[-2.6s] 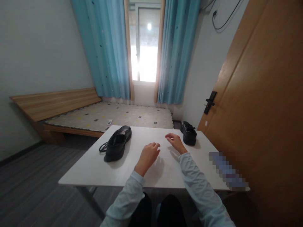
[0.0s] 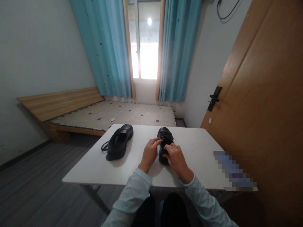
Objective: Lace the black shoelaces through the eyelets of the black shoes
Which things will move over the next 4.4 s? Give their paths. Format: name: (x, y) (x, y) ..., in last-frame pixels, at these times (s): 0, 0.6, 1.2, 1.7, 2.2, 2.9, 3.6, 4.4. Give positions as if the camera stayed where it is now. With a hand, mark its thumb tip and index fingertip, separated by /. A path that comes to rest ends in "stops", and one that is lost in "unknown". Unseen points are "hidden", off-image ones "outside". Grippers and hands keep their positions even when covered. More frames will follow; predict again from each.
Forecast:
black shoelace: (165, 134) (165, 134) (165, 137) (166, 137) (167, 136) (169, 135) (169, 135) (172, 140)
left hand: (156, 145)/(162, 141) (157, 147)/(164, 145) (157, 146)/(164, 145) (164, 140)/(165, 136) stops
right hand: (166, 153)/(164, 151) (168, 133)/(168, 135) (166, 140)/(169, 139) (168, 138)/(169, 139) (169, 135)/(169, 136) (174, 129)/(175, 131) (180, 126)/(180, 129) (172, 132)/(174, 133)

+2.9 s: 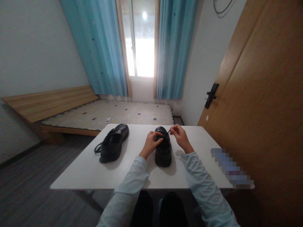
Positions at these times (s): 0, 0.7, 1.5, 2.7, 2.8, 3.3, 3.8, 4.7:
black shoelace: (165, 135) (166, 135) (169, 141) (167, 140) (167, 139) (162, 137) stops
right hand: (170, 129)/(172, 131) (177, 126)/(177, 128) (169, 132)/(171, 133) (167, 139)/(164, 138) (166, 136)/(166, 136) (166, 140)/(164, 137) (165, 140)/(163, 139) (164, 137)/(164, 136)

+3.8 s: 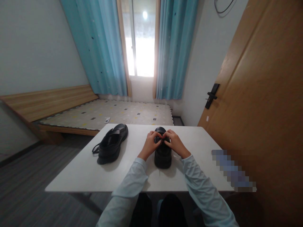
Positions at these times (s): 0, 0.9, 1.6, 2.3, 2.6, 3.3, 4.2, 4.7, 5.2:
black shoelace: (162, 137) (163, 138) (162, 138) (163, 138) (163, 138) (171, 143) (165, 139) stops
right hand: (165, 141)/(163, 139) (164, 138)/(165, 137) (165, 142)/(162, 140) (166, 139)/(164, 139) (165, 138)/(165, 137) (176, 128)/(178, 130) (165, 137)/(166, 138) (165, 135)/(166, 136) (164, 138)/(167, 133)

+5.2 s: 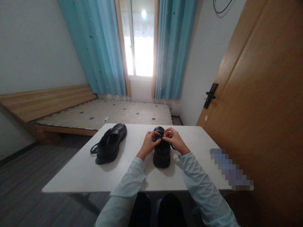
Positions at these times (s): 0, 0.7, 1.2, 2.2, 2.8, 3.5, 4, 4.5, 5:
right hand: (162, 138)/(165, 133) (164, 135)/(169, 132) (167, 136)/(167, 134) (172, 131)/(173, 131) (173, 128)/(174, 129) (174, 128)/(175, 130) (162, 144)/(161, 132) stops

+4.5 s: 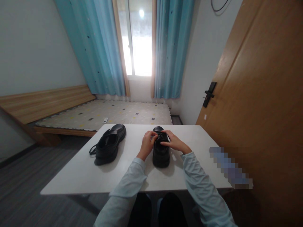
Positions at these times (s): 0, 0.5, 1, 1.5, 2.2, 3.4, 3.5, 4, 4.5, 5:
black shoelace: (160, 136) (159, 136) (159, 136) (159, 136) (159, 136) (158, 136) (158, 136) (156, 136) (156, 135) (153, 134)
left hand: (156, 136)/(157, 136) (156, 135)/(157, 136) (158, 136)/(157, 133) (157, 136)/(157, 137) (158, 137)/(156, 135) (157, 137)/(155, 136) (157, 138)/(156, 136) (149, 138)/(154, 135) (152, 137)/(154, 135) (144, 134)/(145, 131)

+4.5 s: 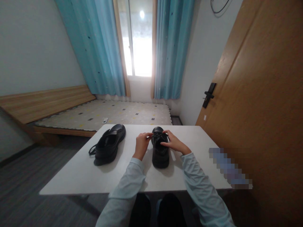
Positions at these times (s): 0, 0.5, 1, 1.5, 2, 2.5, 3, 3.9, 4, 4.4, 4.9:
black shoelace: (155, 136) (152, 134) (160, 136) (162, 137) (163, 136) (164, 136) (163, 136) (165, 134) (165, 134) (167, 134) (171, 132)
left hand: (152, 138)/(154, 135) (144, 134)/(145, 131) (149, 134)/(151, 132) (158, 140)/(158, 133) stops
right hand: (161, 143)/(162, 133) (161, 142)/(164, 135) (165, 134)/(164, 136) (163, 136)/(165, 137) (164, 133)/(166, 135) (165, 133)/(165, 132) (164, 137)/(165, 136) (168, 131)/(170, 128) (169, 131)/(170, 129) (174, 133)/(170, 132) (180, 126)/(182, 127)

